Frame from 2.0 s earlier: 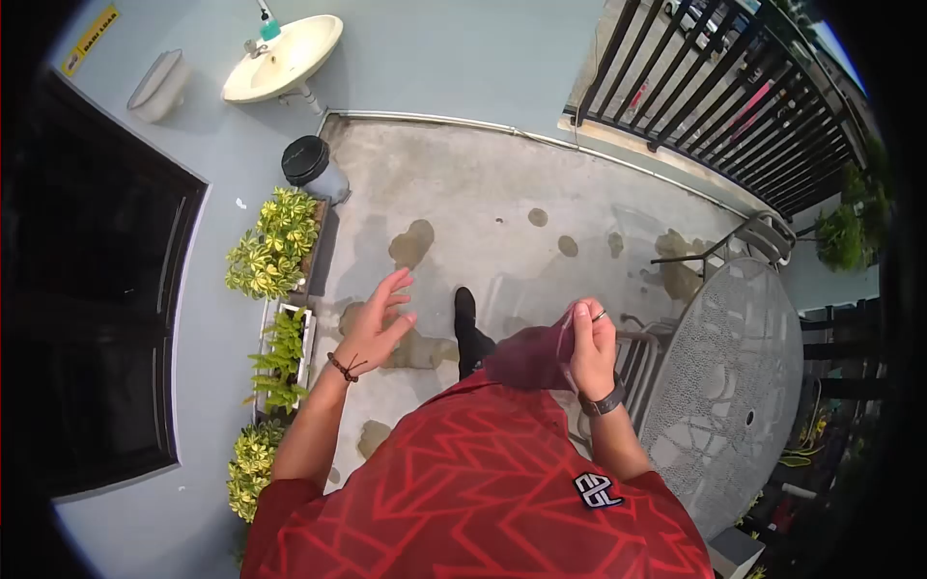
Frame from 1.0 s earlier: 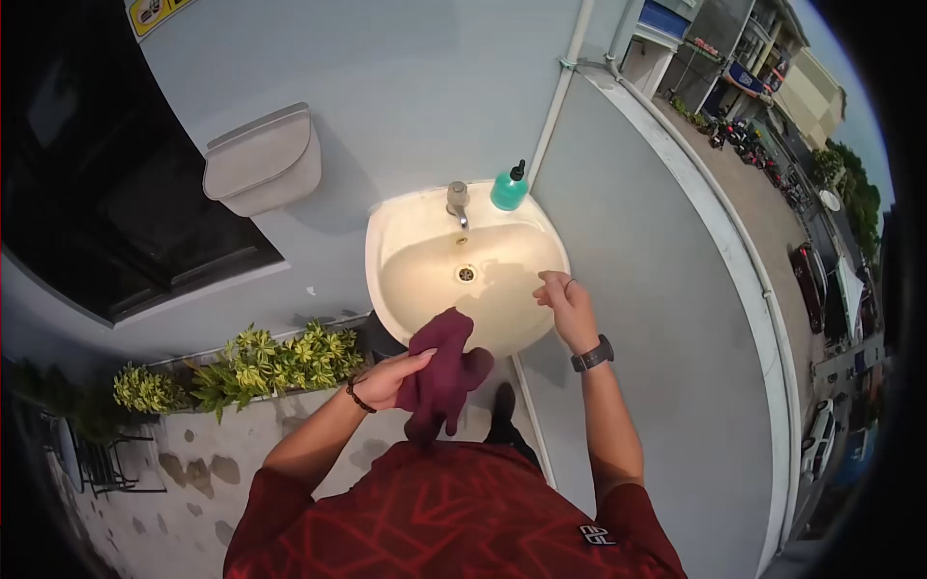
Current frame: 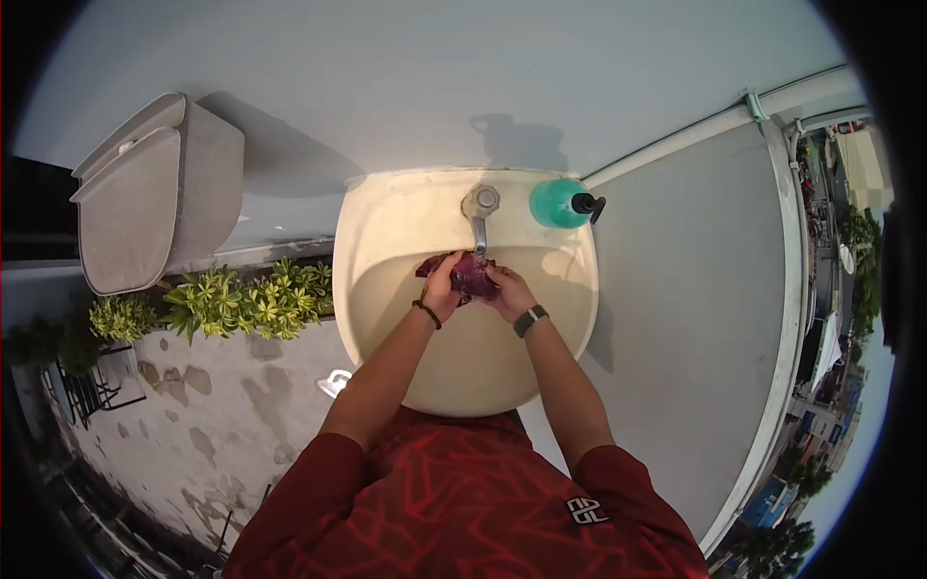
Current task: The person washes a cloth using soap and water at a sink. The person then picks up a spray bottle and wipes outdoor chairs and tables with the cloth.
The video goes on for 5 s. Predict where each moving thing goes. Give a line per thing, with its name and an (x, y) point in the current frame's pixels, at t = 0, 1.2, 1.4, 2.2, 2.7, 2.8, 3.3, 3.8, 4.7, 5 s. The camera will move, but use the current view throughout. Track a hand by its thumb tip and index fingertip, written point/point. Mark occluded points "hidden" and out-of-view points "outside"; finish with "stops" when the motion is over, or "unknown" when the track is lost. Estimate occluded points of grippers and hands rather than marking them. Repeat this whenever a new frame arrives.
maroon cloth: (466, 275) (461, 266) (467, 280) (469, 304) (454, 296) (457, 287) (469, 293) (473, 295) (495, 292) (477, 287)
left hand: (461, 258)/(474, 261) (460, 259)/(472, 272) (454, 257)/(465, 270) (466, 266)/(478, 282) (421, 262)/(432, 272) (403, 260)/(411, 273) (462, 267)/(471, 271) (428, 261)/(445, 259) (478, 276)/(483, 270) (462, 266)/(475, 273)
right hand: (493, 266)/(484, 269) (487, 256)/(482, 265) (473, 263)/(467, 272) (466, 280)/(470, 279) (457, 284)/(462, 279) (480, 293)/(477, 285) (475, 267)/(485, 260) (500, 274)/(484, 286) (511, 291)/(502, 283) (497, 264)/(497, 266)

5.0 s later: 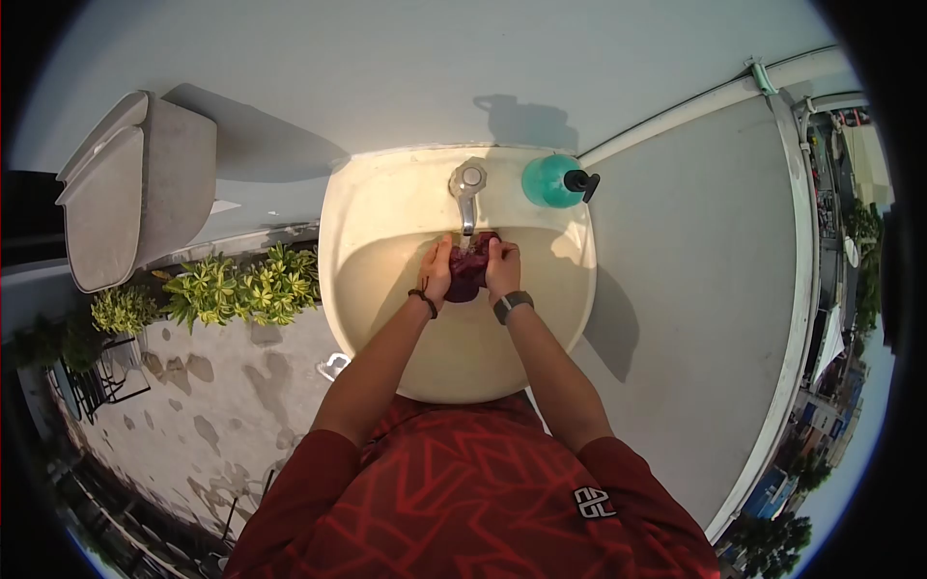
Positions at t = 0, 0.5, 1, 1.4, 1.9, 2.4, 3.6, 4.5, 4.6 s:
maroon cloth: (468, 269) (446, 277) (472, 276) (479, 304) (495, 274) (486, 298) (541, 283) (559, 237) (558, 239)
left hand: (451, 248)/(465, 255) (425, 240)/(443, 251) (473, 274)/(469, 275) (493, 316)/(500, 306) (482, 265)/(494, 273) (488, 275)/(491, 288) (527, 246)/(556, 252) (568, 211)/(578, 207) (567, 214)/(575, 210)
right hand: (489, 245)/(490, 248) (461, 270)/(465, 261) (486, 261)/(489, 248) (500, 312)/(498, 287) (498, 269)/(495, 269) (492, 279)/(492, 277) (591, 270)/(585, 275) (572, 132)/(570, 158) (577, 129)/(571, 162)

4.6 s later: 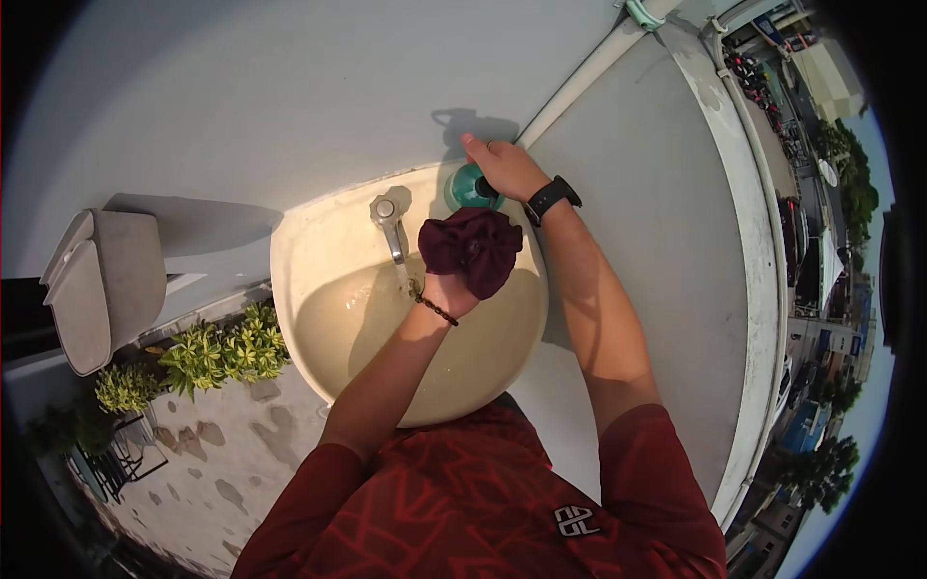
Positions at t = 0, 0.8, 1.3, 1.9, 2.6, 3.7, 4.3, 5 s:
maroon cloth: (472, 249) (440, 246) (458, 283) (471, 293) (463, 304) (466, 257) (448, 306) (415, 322)
left hand: (477, 221)/(481, 217) (449, 223)/(457, 221) (472, 263)/(478, 257) (447, 277)/(457, 276) (430, 292)/(444, 301) (507, 239)/(505, 220) (450, 287)/(457, 269) (387, 272)/(405, 278)
right hand: (474, 135)/(482, 167) (471, 140)/(479, 163) (485, 291)/(478, 277) (463, 273)/(456, 270) (518, 301)/(509, 300) (476, 142)/(477, 162) (473, 313)/(458, 309) (402, 289)/(402, 301)

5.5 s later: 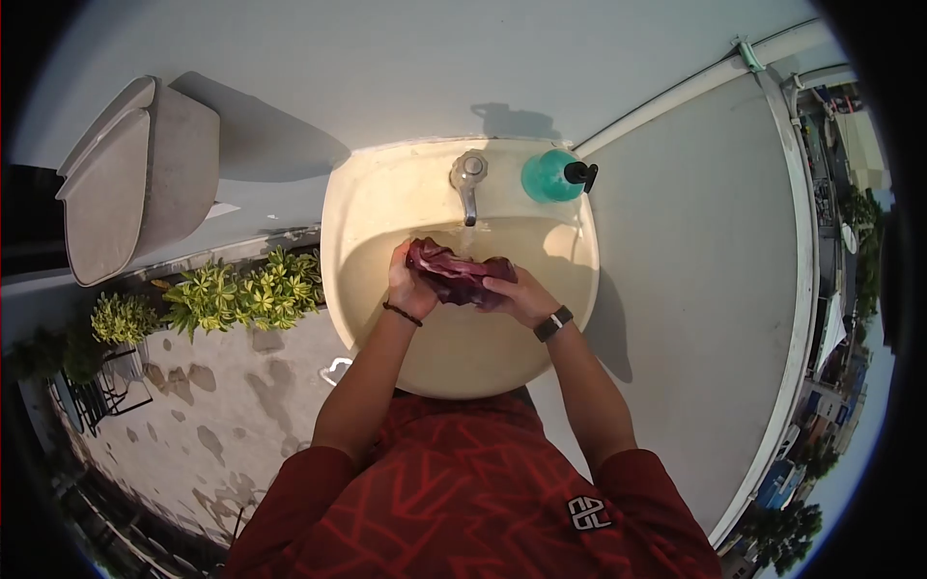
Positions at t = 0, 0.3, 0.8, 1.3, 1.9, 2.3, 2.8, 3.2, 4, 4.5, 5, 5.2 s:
maroon cloth: (461, 275) (438, 261) (459, 274) (451, 275) (470, 271) (482, 274) (474, 266) (456, 264) (444, 269) (483, 270) (459, 255) (455, 248)
left hand: (421, 238)/(441, 241) (462, 251)/(474, 250) (433, 247)/(439, 242) (464, 247)/(480, 261) (409, 239)/(437, 246) (456, 254)/(466, 263) (433, 240)/(450, 250) (436, 239)/(452, 250) (427, 235)/(441, 244) (482, 256)/(484, 267) (424, 238)/(436, 246) (456, 237)/(456, 246)
right hand: (490, 270)/(483, 275) (465, 252)/(465, 255) (467, 264)/(463, 260) (476, 244)/(477, 250) (510, 256)/(501, 254) (468, 252)/(473, 254) (482, 239)/(474, 242) (441, 260)/(447, 255) (441, 249)/(443, 248) (517, 259)/(505, 250) (496, 235)/(486, 236) (454, 243)/(464, 247)

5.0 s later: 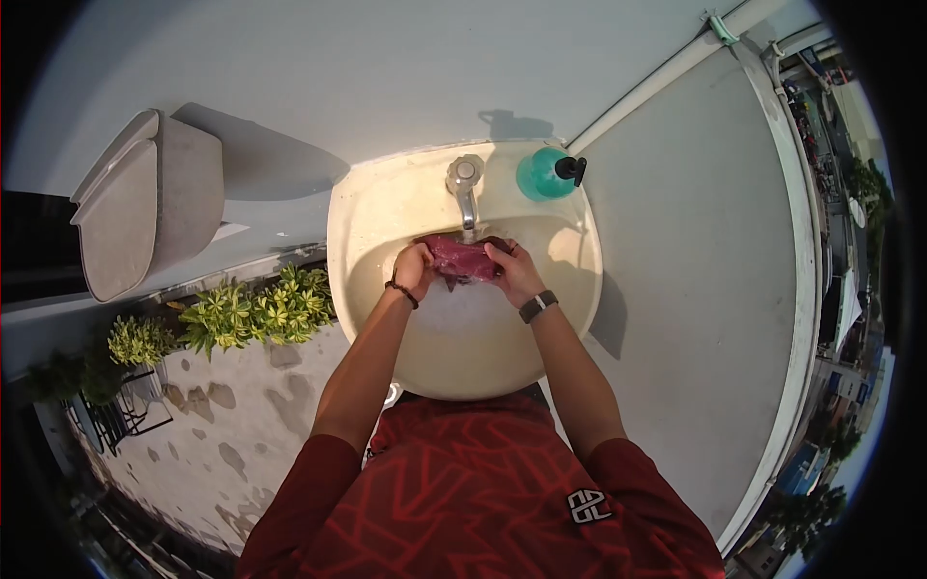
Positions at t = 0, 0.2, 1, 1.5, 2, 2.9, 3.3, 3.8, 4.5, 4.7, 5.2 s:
maroon cloth: (462, 259) (458, 253) (474, 274) (461, 289) (476, 265) (464, 266) (479, 270) (479, 282) (472, 255) (476, 278) (478, 275)
left hand: (427, 245)/(439, 251) (459, 242)/(460, 251) (459, 250)/(469, 250) (423, 242)/(437, 245) (465, 256)/(478, 261) (458, 237)/(471, 246) (461, 246)/(471, 259) (469, 270)/(494, 268) (464, 245)/(474, 243) (460, 237)/(469, 242) (453, 242)/(459, 239)
right hand: (496, 237)/(487, 238) (456, 248)/(467, 251) (484, 247)/(485, 243) (471, 300)/(473, 292) (480, 245)/(472, 246) (479, 245)/(480, 244) (469, 248)/(467, 250) (529, 255)/(521, 227) (473, 242)/(474, 235) (464, 244)/(467, 239) (486, 281)/(471, 264)

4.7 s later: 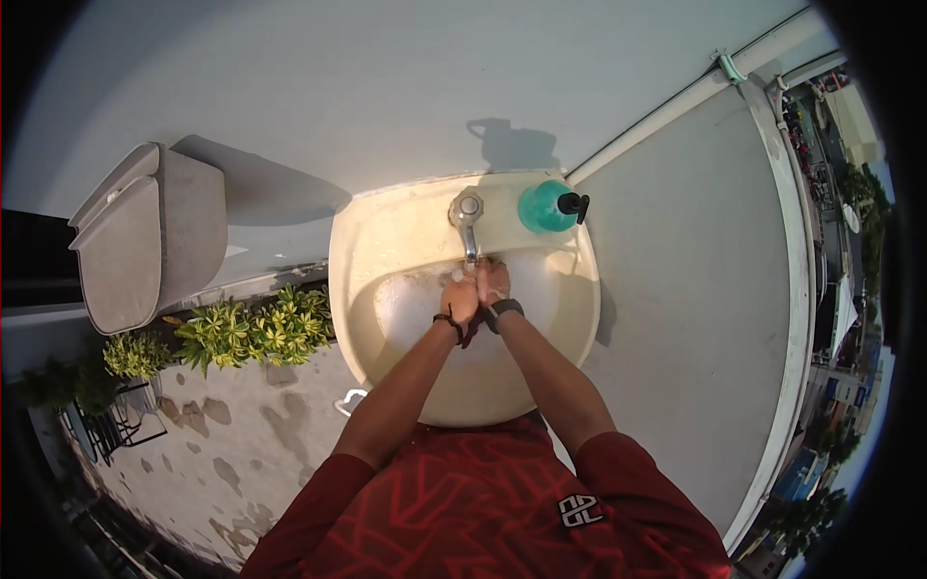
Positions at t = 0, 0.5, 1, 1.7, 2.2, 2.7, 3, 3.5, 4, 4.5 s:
maroon cloth: (477, 307) (479, 306) (514, 337) (494, 354) (493, 346) (480, 343) (455, 362) (455, 298) (467, 270) (421, 334)
left hand: (460, 267)/(469, 271) (454, 272)/(459, 268) (555, 365)/(557, 304) (496, 369)/(507, 345) (463, 363)/(472, 302) (481, 366)/(478, 296) (459, 364)/(484, 341) (468, 308)/(457, 295) (447, 262)/(435, 258) (416, 303)/(410, 307)
right hand: (465, 274)/(468, 268) (488, 315)/(473, 297) (549, 358)/(527, 339) (511, 389)/(533, 318) (516, 361)/(502, 324) (464, 367)/(464, 296) (459, 340)/(449, 329) (464, 304)/(467, 293) (462, 283)/(463, 279) (474, 336)/(472, 308)

